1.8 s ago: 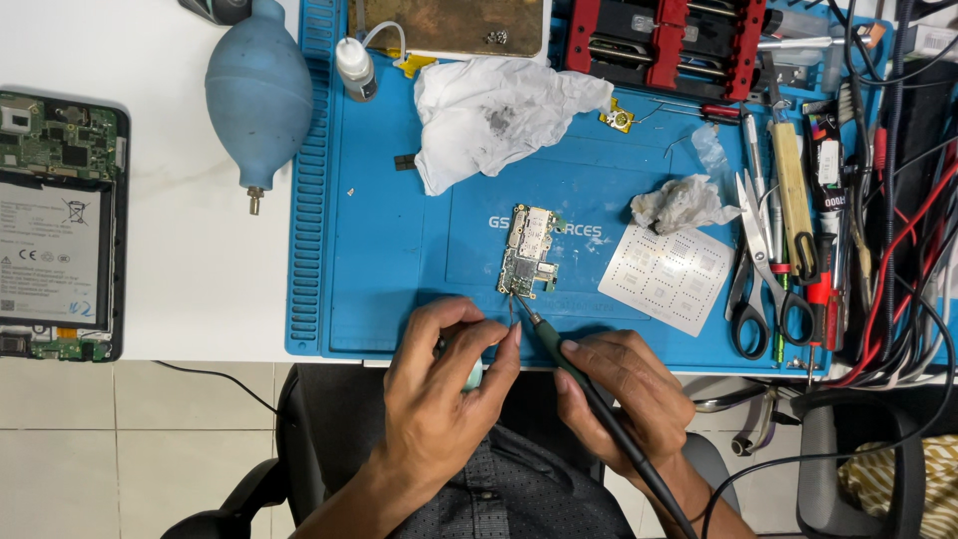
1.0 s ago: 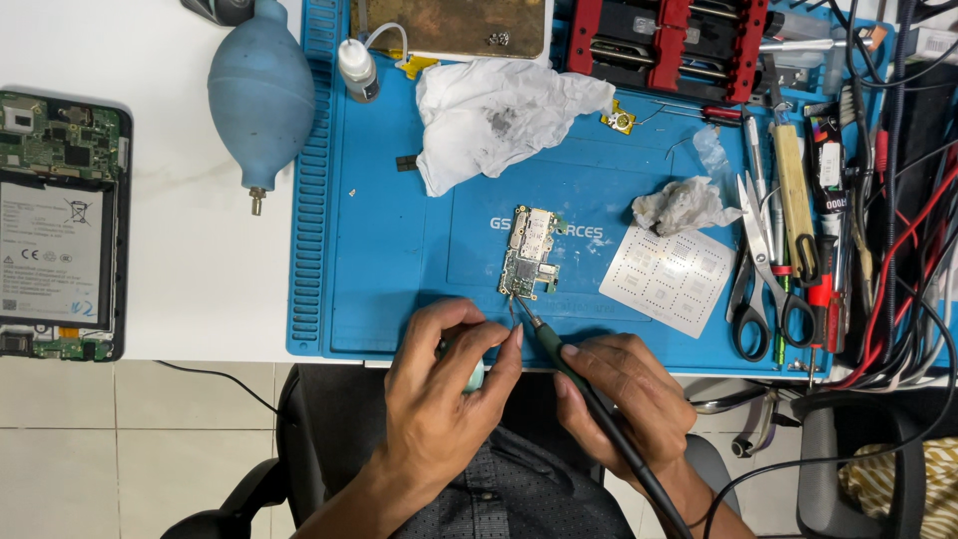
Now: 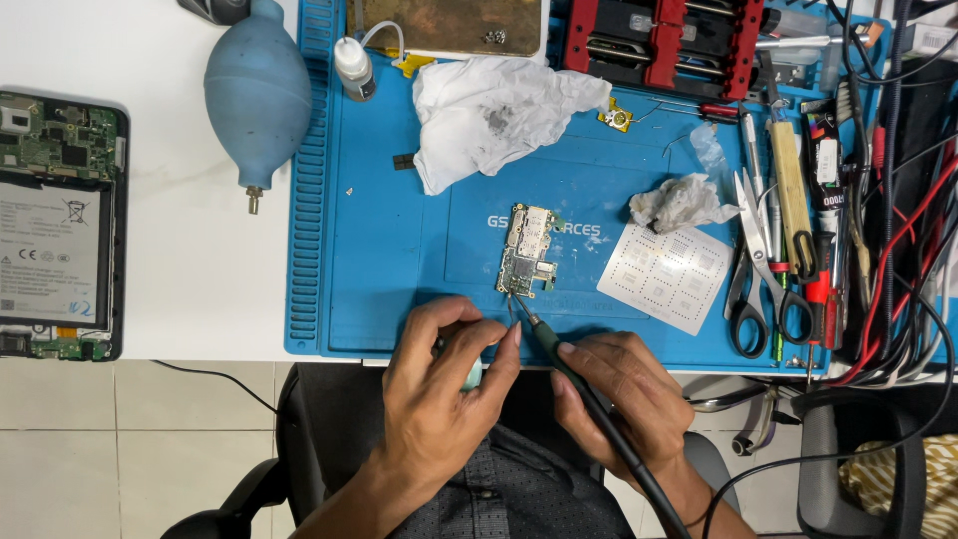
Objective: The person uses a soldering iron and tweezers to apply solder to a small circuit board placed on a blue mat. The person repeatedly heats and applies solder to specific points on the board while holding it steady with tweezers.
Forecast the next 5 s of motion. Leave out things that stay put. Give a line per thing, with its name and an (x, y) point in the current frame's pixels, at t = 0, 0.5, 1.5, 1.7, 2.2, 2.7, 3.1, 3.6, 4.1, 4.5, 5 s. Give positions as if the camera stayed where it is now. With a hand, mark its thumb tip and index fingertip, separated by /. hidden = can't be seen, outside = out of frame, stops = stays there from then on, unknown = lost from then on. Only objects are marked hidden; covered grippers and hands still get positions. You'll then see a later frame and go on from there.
small teal spool of solder wick: (472, 373) (471, 375) (472, 375) (472, 375) (474, 375) (473, 376) (474, 375) (474, 374) (475, 372) (474, 371) (453, 340)
right hand: (554, 377)/(563, 351) (553, 378)/(563, 352) (558, 379)/(569, 356) (557, 379)/(569, 357) (559, 377)/(572, 356) (561, 380)/(574, 356) (560, 379)/(573, 356) (555, 375)/(568, 349) (555, 372)/(566, 344) (558, 376)/(570, 350) (568, 377)/(584, 355)

